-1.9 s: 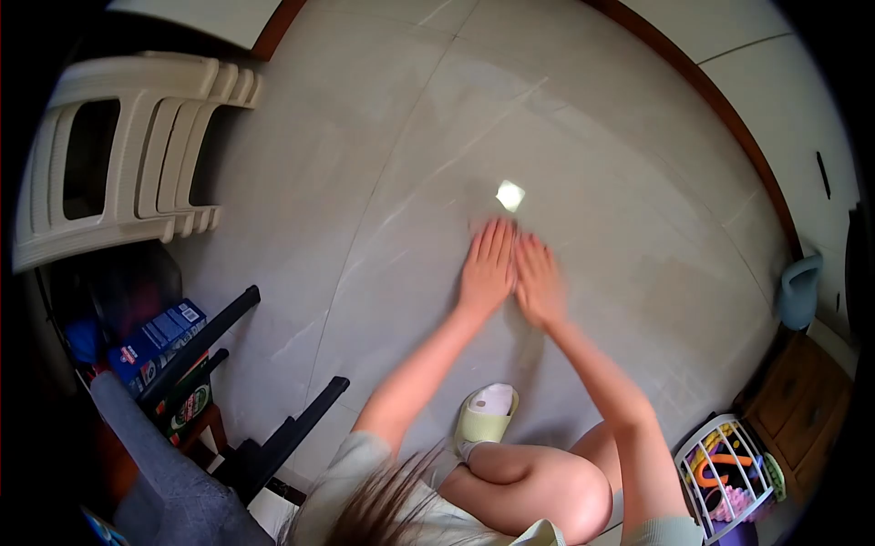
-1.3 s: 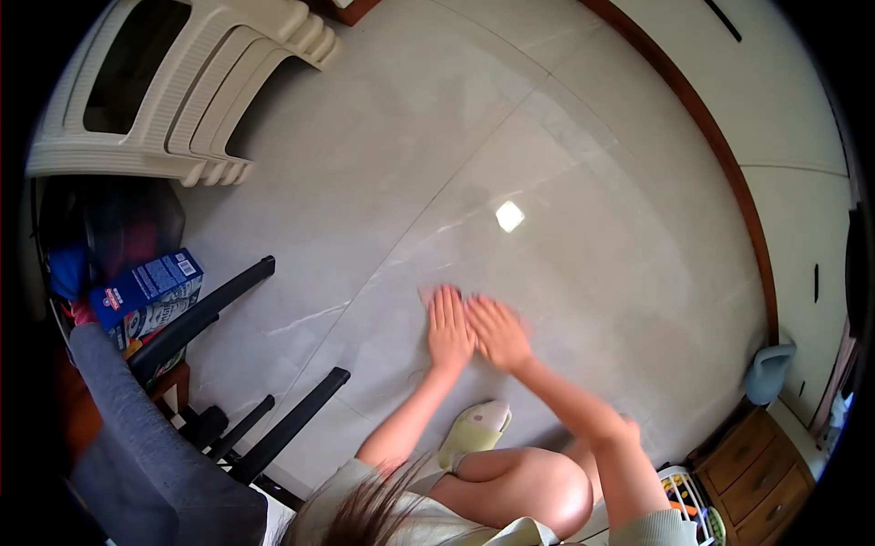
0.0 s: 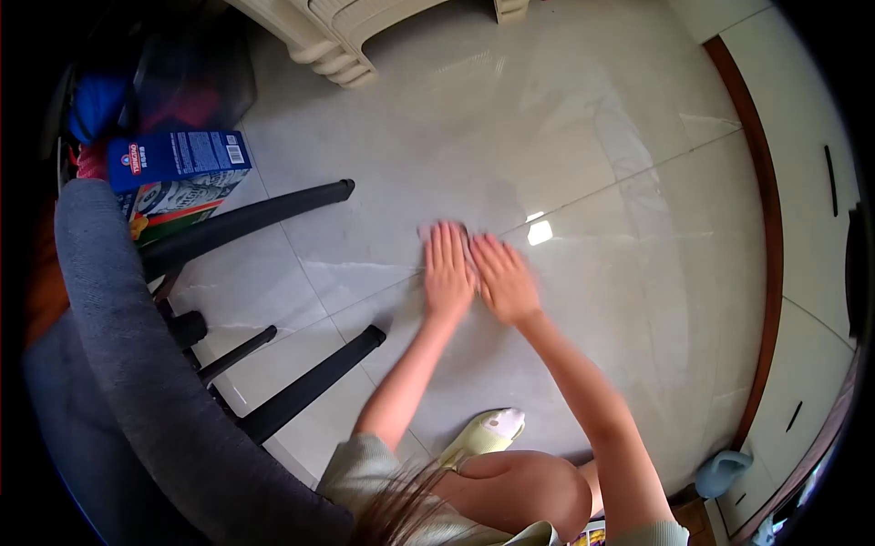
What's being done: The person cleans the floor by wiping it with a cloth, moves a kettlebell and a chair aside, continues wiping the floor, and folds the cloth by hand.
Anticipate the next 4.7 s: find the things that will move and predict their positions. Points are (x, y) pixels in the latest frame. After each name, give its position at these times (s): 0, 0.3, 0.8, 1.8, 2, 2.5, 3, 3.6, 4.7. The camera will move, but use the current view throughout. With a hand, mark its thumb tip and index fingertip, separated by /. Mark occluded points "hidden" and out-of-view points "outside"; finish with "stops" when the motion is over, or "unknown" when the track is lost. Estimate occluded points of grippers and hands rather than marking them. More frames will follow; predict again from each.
pink cloth: (469, 255) (426, 247) (566, 327) (596, 350) (576, 335) (595, 394) (600, 350) (604, 395) (646, 396)
left hand: (467, 263)/(452, 227) (423, 249)/(394, 225) (562, 353)/(550, 326) (573, 373)/(582, 349) (559, 369)/(563, 343) (563, 423)/(582, 401) (575, 387)/(590, 362) (580, 427)/(594, 400) (614, 418)/(633, 397)
right hand: (479, 280)/(475, 244) (432, 254)/(413, 224) (583, 344)/(558, 324) (596, 361)/(623, 343) (567, 338)/(595, 315) (592, 399)/(614, 383) (596, 356)/(619, 338) (595, 396)/(620, 383) (643, 391)/(663, 389)

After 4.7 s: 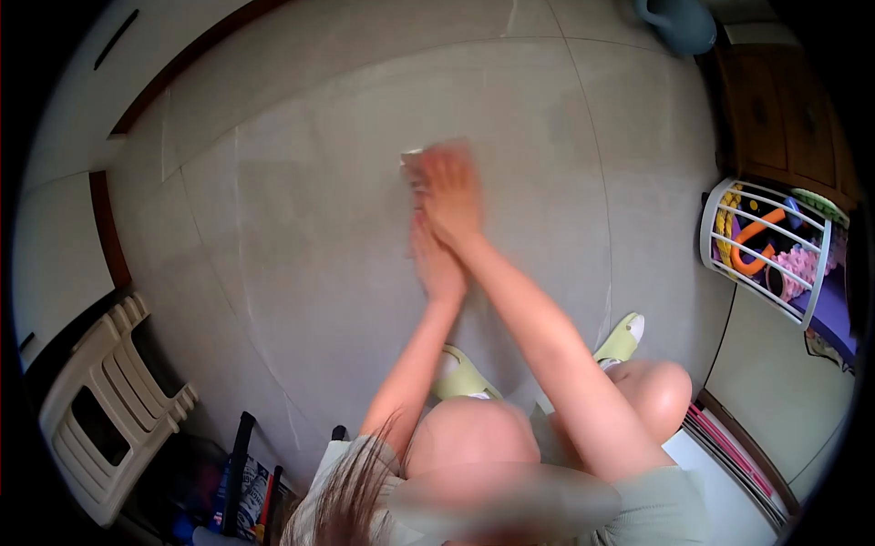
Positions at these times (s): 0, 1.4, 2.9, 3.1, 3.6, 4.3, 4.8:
pink cloth: (433, 188) (471, 264) (541, 149) (602, 177) (583, 155) (637, 177) (662, 146)
left hand: (459, 238)/(427, 212) (510, 306)/(484, 281) (559, 198)/(535, 174) (605, 215)/(593, 187) (594, 204)/(576, 177) (630, 210)/(627, 182) (656, 168)/(659, 144)
right hand: (425, 193)/(429, 158) (479, 278)/(469, 245) (538, 150)/(536, 122) (603, 173)/(616, 150) (574, 157)/(578, 126) (632, 174)/(647, 160) (660, 140)/(677, 139)

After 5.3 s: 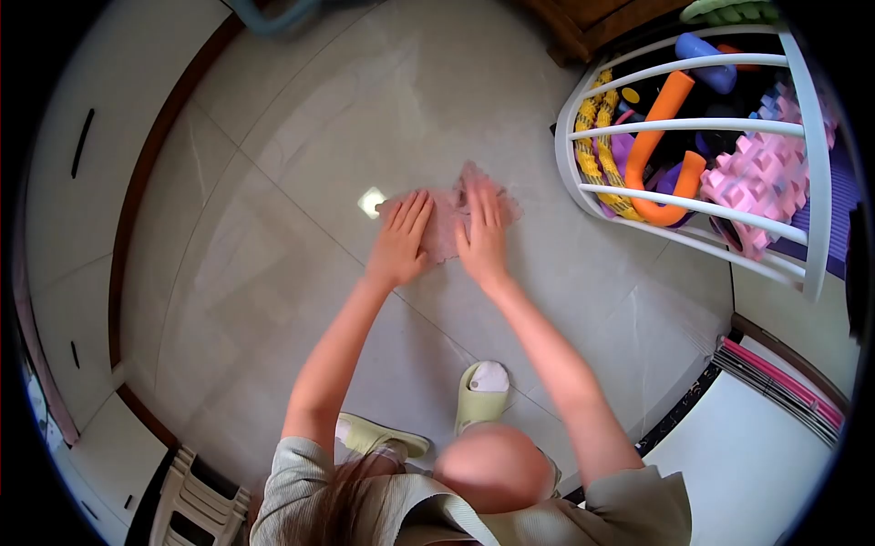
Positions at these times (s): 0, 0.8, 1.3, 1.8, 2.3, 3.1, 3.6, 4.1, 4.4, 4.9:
pink cloth: (446, 218) (446, 300) (381, 240) (413, 336) (398, 287) (466, 276) (445, 214) (515, 307) (482, 213) (531, 287)
left hand: (422, 246)/(428, 198) (439, 315)/(443, 280) (378, 251)/(368, 215) (413, 351)/(393, 324) (409, 300)/(385, 272) (471, 292)/(456, 264) (456, 237)/(436, 203) (510, 328)/(511, 298) (486, 232)/(472, 199) (524, 301)/(531, 269)
right hand: (458, 221)/(472, 184) (457, 316)/(448, 285) (391, 251)/(377, 224) (427, 346)/(402, 328) (400, 290)/(380, 265) (471, 278)/(463, 247) (449, 217)/(440, 187) (515, 314)/(519, 284) (485, 214)/(476, 185) (531, 289)/(544, 260)

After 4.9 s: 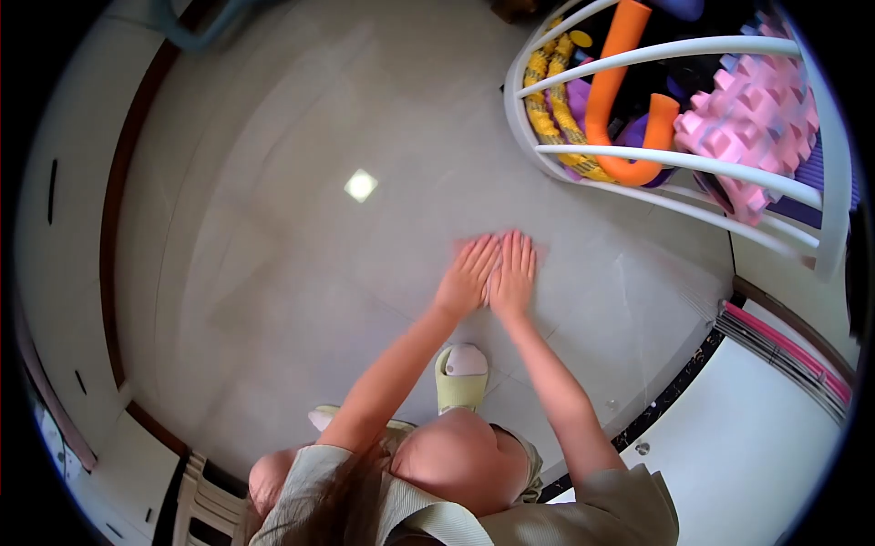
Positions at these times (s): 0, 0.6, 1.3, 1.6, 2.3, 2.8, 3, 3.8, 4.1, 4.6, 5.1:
pink cloth: (496, 263) (355, 213) (309, 325) (318, 356) (280, 351) (351, 382) (318, 372) (295, 413) (265, 433) (327, 445) (326, 437)
left hand: (491, 279)/(495, 244) (353, 230)/(334, 200) (314, 338)/(289, 327) (326, 362)/(302, 359) (282, 363)/(256, 356) (360, 394)/(333, 382) (328, 389)/(301, 381) (299, 422)/(282, 420) (268, 438)/(257, 440) (334, 445)/(317, 448) (278, 525)/(276, 529)
right hand: (497, 266)/(509, 234) (353, 218)/(341, 186) (304, 329)/(284, 314) (321, 363)/(297, 356) (285, 356)/(259, 352) (351, 397)/(329, 390) (323, 387)/(302, 378) (295, 422)/(276, 417) (265, 440)/(250, 435) (327, 455)/(311, 453) (223, 510)/(223, 508)

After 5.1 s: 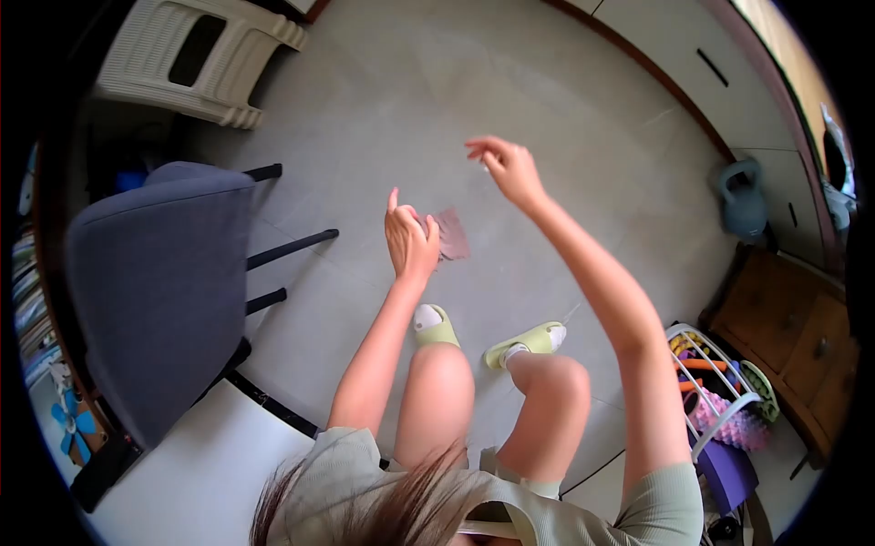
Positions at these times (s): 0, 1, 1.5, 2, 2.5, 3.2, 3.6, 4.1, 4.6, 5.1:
gray upholstered chair with black legs: (167, 287) (167, 287) (181, 294) (192, 289) (210, 190) (365, 2) outside outside stops
left hand: (424, 216)/(410, 211) (84, 451)/(74, 441) (96, 373)/(102, 387) (105, 375)/(109, 372) (80, 333)/(90, 338) (120, 32)/(111, 101) unknown
right hand: (484, 152)/(466, 143) (87, 417)/(126, 351) (95, 344)/(127, 305) (90, 341)/(104, 302) unknown

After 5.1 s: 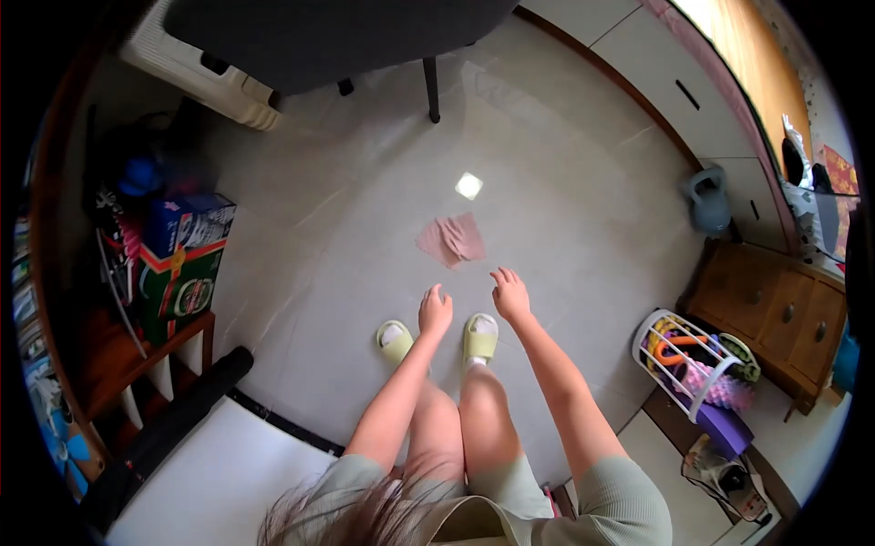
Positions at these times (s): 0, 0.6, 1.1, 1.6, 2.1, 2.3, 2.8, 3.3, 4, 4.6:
pink cloth: (451, 240) (446, 233) (434, 190) (387, 225) (371, 170) (343, 183) (351, 246) (348, 166) (301, 162) (307, 189)
left hand: (444, 294)/(435, 284) (452, 247)/(441, 226) (432, 195)/(430, 176) (390, 233)/(380, 214) (369, 170)/(361, 154) (342, 185)/(330, 171) (353, 252)/(340, 235) (349, 169)/(340, 152) (301, 168)/(287, 159) (312, 196)/(295, 187)
right hand: (497, 288)/(493, 270) (455, 246)/(450, 224) (436, 204)/(441, 184) (396, 243)/(388, 224) (374, 182)/(374, 162) (349, 195)/(344, 176) (357, 263)/(354, 242) (348, 181)/(354, 162) (309, 169)/(300, 154) (313, 196)/(304, 180)

